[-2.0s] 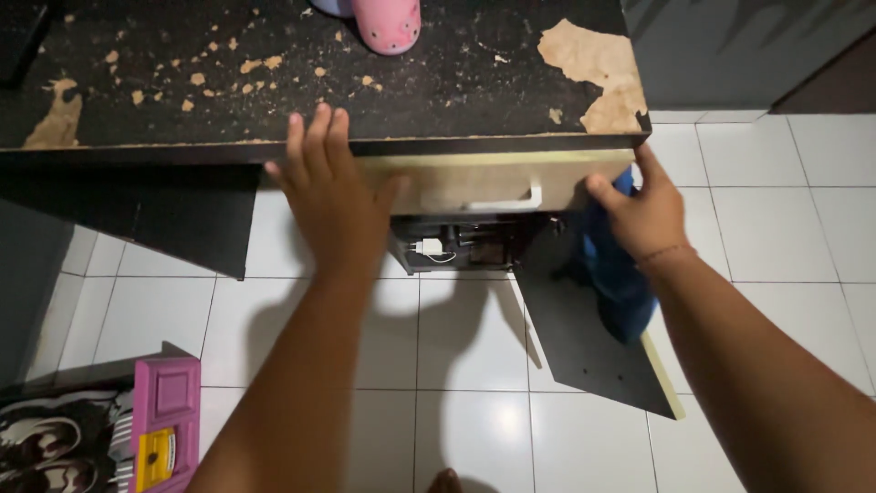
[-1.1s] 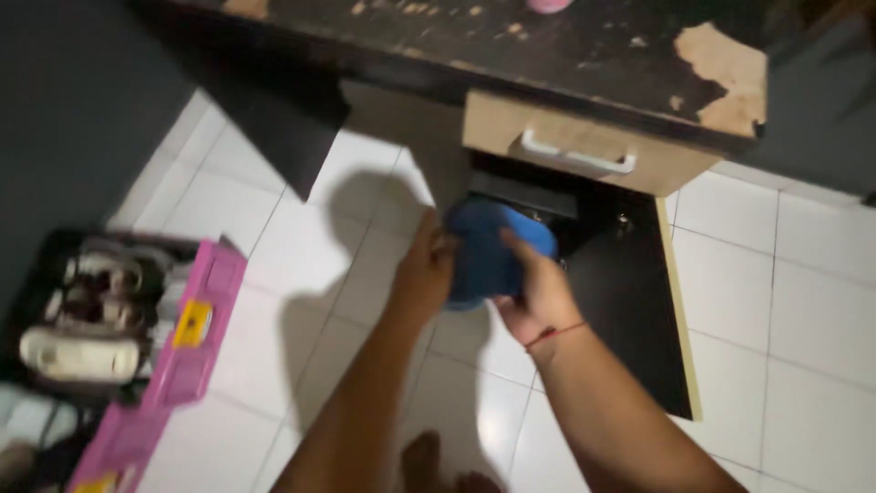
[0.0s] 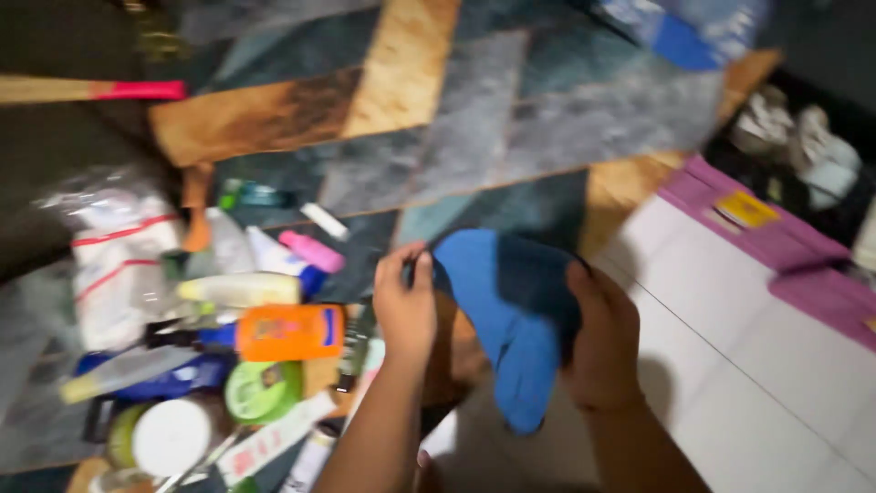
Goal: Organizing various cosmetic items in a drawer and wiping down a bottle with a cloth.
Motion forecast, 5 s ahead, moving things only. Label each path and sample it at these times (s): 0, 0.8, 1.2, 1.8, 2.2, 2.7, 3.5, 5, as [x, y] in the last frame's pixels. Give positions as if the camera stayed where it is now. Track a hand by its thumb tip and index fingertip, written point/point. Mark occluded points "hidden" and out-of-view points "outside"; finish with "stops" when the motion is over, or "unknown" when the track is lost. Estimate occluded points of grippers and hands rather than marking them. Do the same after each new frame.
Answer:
blue and gray cloth: [509, 308] [402, 280] [369, 225] outside outside outside outside outside
orange pump bottle: [281, 333] [219, 305] [167, 310] [726, 207] hidden outside outside outside
left hand: [424, 256]/[418, 248] [261, 291]/[191, 287] [214, 290]/[146, 275] [590, 22]/[546, 27] outside outside outside outside
right hand: [578, 267]/[555, 262] [366, 313]/[366, 283] [369, 243]/[356, 230] outside outside outside outside outside

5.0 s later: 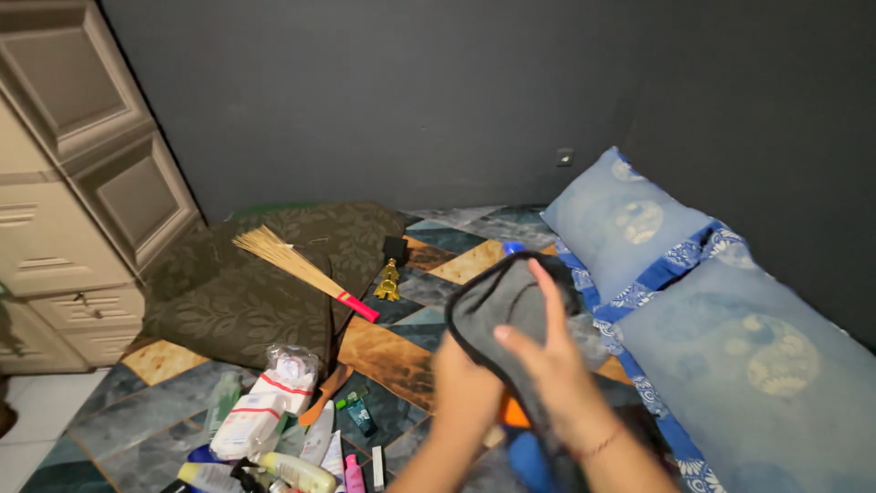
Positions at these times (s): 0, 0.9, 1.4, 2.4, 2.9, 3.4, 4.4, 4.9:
blue and gray cloth: [506, 322] [478, 346] [471, 309] [500, 335] [529, 373] [465, 333] [454, 293] [472, 309]
orange pump bottle: [512, 390] [452, 316] [446, 291] [470, 386] [503, 348] [442, 293] [446, 304] [448, 310]
left hand: [511, 344]/[485, 293] [450, 304]/[480, 294] [439, 302]/[458, 290] [463, 319]/[486, 321] [488, 335]/[471, 302] [407, 296]/[474, 294] [440, 304]/[469, 293] [444, 290]/[483, 298]
right hand: [497, 333]/[519, 269] [457, 394]/[468, 327] [468, 342]/[463, 314] [507, 317]/[503, 310] [542, 308]/[522, 327] [449, 399]/[441, 352] [458, 325]/[468, 270] [470, 339]/[474, 309]

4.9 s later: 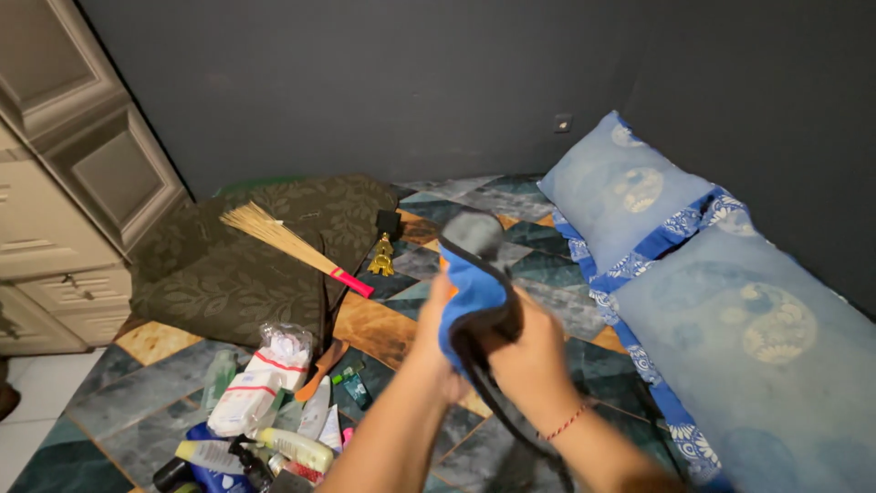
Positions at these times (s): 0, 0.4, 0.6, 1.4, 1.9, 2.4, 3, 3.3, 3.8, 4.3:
blue and gray cloth: [476, 290] [466, 311] [460, 273] [491, 300] [538, 262] [474, 305] [491, 270] [449, 305] [519, 262] [443, 317]
orange pump bottle: [450, 292] [453, 302] [476, 209] [462, 268] [531, 357] [439, 259] [488, 357] [408, 256] [500, 315] [421, 258]
left hand: [446, 270]/[488, 279] [441, 266]/[482, 275] [431, 268]/[471, 266] [440, 272]/[438, 239] [529, 345]/[496, 293] [448, 269]/[440, 265] [454, 293]/[461, 288] [393, 263]/[429, 257] [504, 297]/[491, 271] [403, 265]/[448, 245]
right hand: [474, 322]/[479, 291] [472, 319]/[471, 272] [465, 332]/[446, 287] [479, 334]/[460, 324] [566, 252]/[534, 254] [468, 351]/[457, 324] [496, 282]/[483, 272] [441, 366]/[432, 332] [532, 225]/[514, 233] [424, 344]/[429, 312]

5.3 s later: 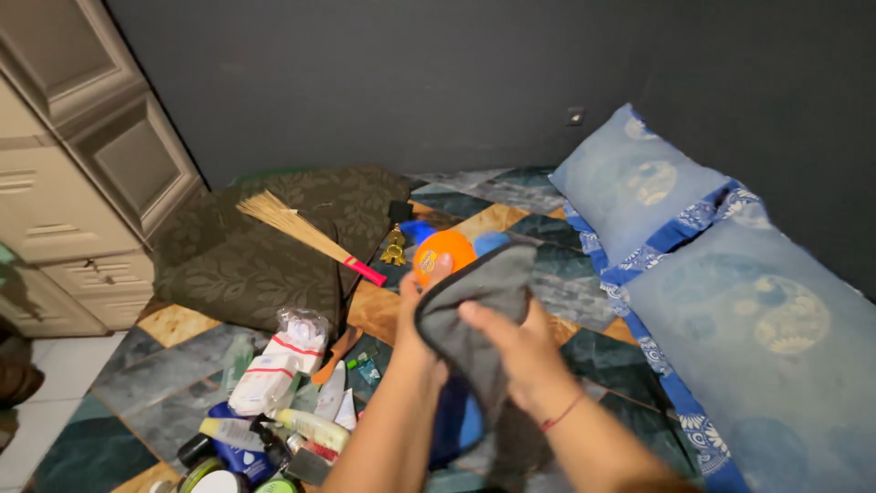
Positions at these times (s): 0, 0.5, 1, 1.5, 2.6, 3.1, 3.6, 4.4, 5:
blue and gray cloth: [476, 322] [498, 299] [504, 261] [485, 308] [464, 363] [501, 287] [496, 345] [498, 299] [533, 276]
orange pump bottle: [442, 263] [476, 251] [500, 347] [443, 267] [429, 272] [509, 373] [479, 297] [483, 271] [476, 276]
left hand: [439, 262]/[438, 263] [448, 251]/[456, 225] [446, 272]/[510, 273] [413, 261]/[474, 254] [462, 275]/[419, 259] [478, 309]/[488, 292] [481, 285]/[457, 258] [473, 277]/[492, 266] [459, 256]/[468, 273]
right hand: [466, 310]/[471, 284] [490, 313]/[489, 296] [494, 252]/[504, 238] [492, 304]/[482, 273] [473, 333]/[445, 331] [482, 276]/[484, 276] [509, 282]/[484, 281] [470, 311]/[485, 270] [517, 273]/[508, 263]

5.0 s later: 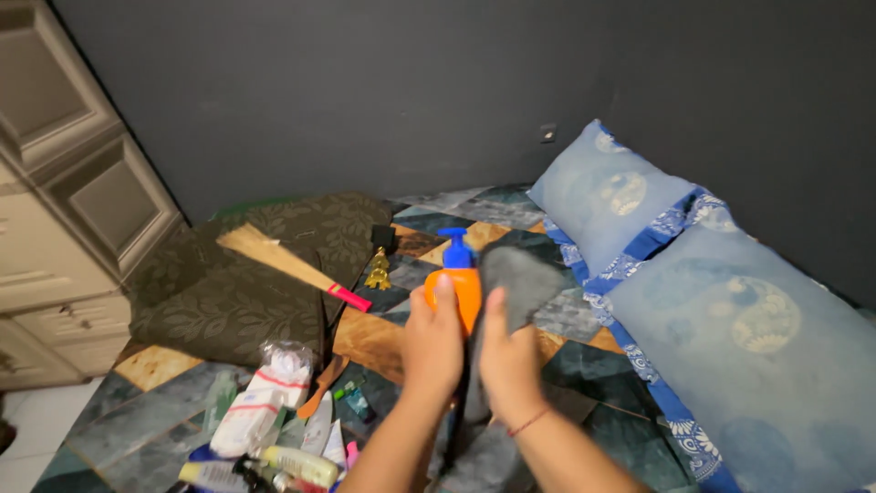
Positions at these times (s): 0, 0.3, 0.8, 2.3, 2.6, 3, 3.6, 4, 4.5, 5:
blue and gray cloth: [509, 294] [521, 312] [488, 302] [462, 325] [475, 280] [535, 330] [467, 301] [501, 330] [458, 333] [488, 366]
orange pump bottle: [454, 299] [479, 337] [439, 284] [433, 271] [434, 294] [501, 312] [417, 271] [457, 327] [410, 277] [454, 321]
left hand: [436, 281]/[447, 295] [465, 293]/[471, 289] [452, 280]/[430, 264] [406, 263]/[418, 275] [413, 280]/[435, 285] [495, 284]/[474, 288] [428, 270]/[421, 272] [419, 293]/[458, 301] [395, 267]/[391, 278] [421, 280]/[417, 290]
right hand: [493, 293]/[485, 283] [523, 272]/[496, 284] [472, 307]/[458, 300] [448, 295]/[435, 291] [460, 285]/[458, 273] [536, 254]/[500, 252] [450, 323]/[424, 337] [484, 261]/[446, 273] [422, 332]/[407, 333] [476, 298]/[460, 301]

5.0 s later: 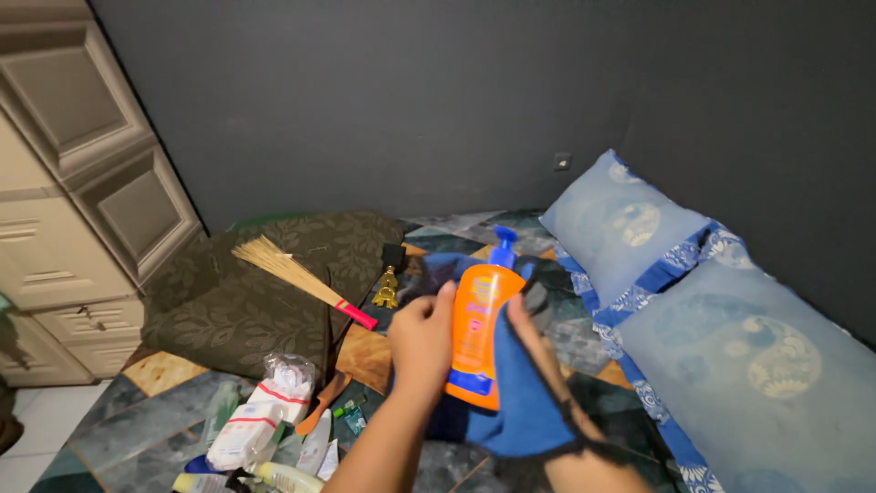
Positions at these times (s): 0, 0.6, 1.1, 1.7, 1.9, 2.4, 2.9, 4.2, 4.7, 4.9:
blue and gray cloth: [513, 377] [545, 299] [553, 356] [540, 319] [546, 345] [518, 315] [570, 358] [479, 336] [454, 268] [495, 289]
orange pump bottle: [482, 329] [489, 273] [508, 332] [491, 323] [499, 327] [484, 307] [513, 323] [428, 284] [498, 329] [463, 281]
left hand: [452, 284]/[446, 295] [492, 276]/[472, 263] [512, 295]/[534, 301] [480, 290]/[496, 287] [451, 287]/[499, 296] [449, 285]/[456, 295] [500, 296]/[512, 278] [421, 272]/[380, 254] [502, 315]/[470, 267] [456, 283]/[450, 261]
right hand: [506, 306]/[487, 309] [519, 294]/[511, 287] [516, 289]/[500, 301] [526, 275]/[483, 298] [540, 281]/[480, 293] [487, 302]/[484, 295] [534, 293]/[507, 289] [453, 333]/[453, 337] [536, 233]/[487, 253] [487, 249]/[458, 265]

